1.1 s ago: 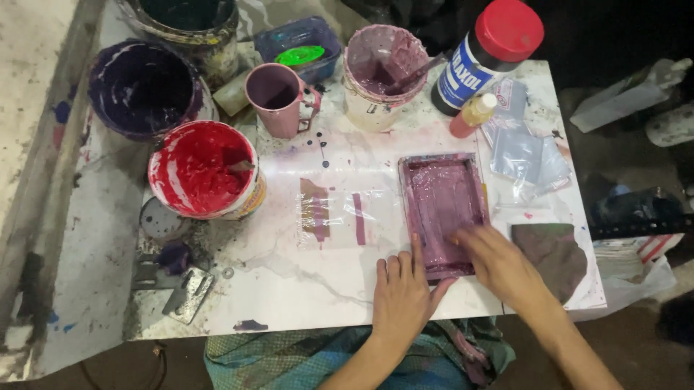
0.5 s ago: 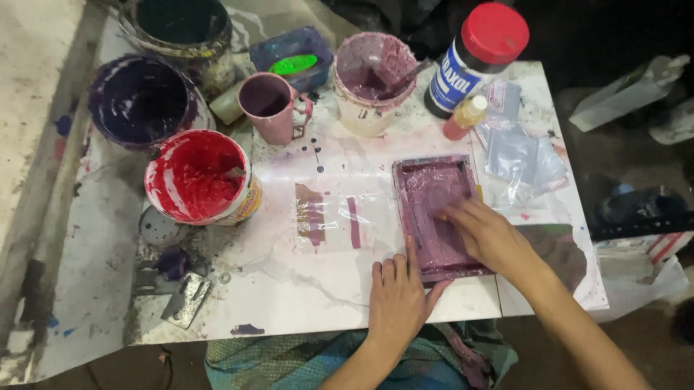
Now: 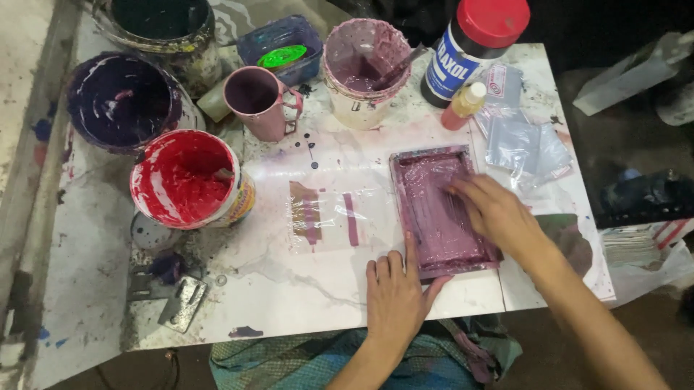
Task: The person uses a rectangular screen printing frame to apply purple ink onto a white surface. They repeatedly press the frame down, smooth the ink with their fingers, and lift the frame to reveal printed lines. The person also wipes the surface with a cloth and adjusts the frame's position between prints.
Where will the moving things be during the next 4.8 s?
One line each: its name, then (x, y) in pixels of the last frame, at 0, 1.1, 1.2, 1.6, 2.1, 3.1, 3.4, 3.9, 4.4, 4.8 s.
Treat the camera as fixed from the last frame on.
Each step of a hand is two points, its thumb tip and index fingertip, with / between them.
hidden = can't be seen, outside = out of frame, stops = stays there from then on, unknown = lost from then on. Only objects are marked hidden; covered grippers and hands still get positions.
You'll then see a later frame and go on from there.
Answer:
small orange squeegee: (451, 188) (425, 190) (420, 191) (439, 229) (451, 233) (449, 183) (436, 199) (450, 211) (448, 248) (461, 180)
right hand: (465, 200)/(449, 186) (434, 196)/(423, 184) (433, 200)/(420, 190) (450, 228)/(436, 226) (465, 236)/(452, 228) (458, 185)/(452, 177) (452, 206)/(437, 193) (457, 217)/(453, 209) (461, 249)/(450, 246) (467, 187)/(468, 173)

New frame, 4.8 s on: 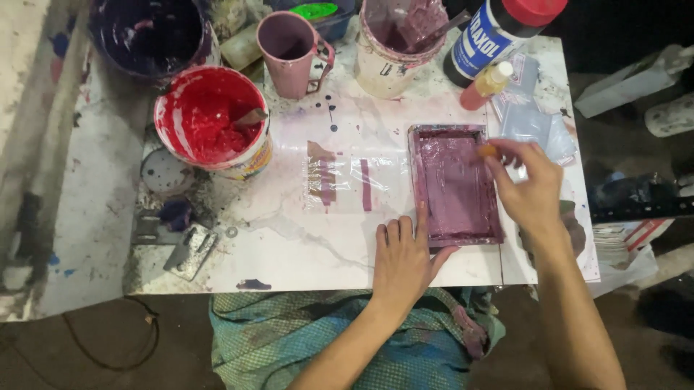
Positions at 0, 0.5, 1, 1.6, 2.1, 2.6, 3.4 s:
purple-inked screen printing frame: (455, 185) (455, 185) (455, 185) (455, 185) (452, 188) (454, 188) (470, 72)
small orange squeegee: (481, 152) (472, 145) (471, 146) (473, 135) stops
left hand: (456, 248)/(422, 203) (456, 246)/(423, 202) (456, 247)/(422, 202) (457, 248)/(423, 203) (431, 237)/(402, 192) (292, 208)/(301, 159) (286, 214)/(301, 162)
right hand: (485, 161)/(489, 146) (474, 151)/(478, 142) (480, 149)/(485, 140) (480, 138)/(473, 129) (433, 229)/(504, 176) (416, 239)/(491, 191) (444, 171)/(553, 64)

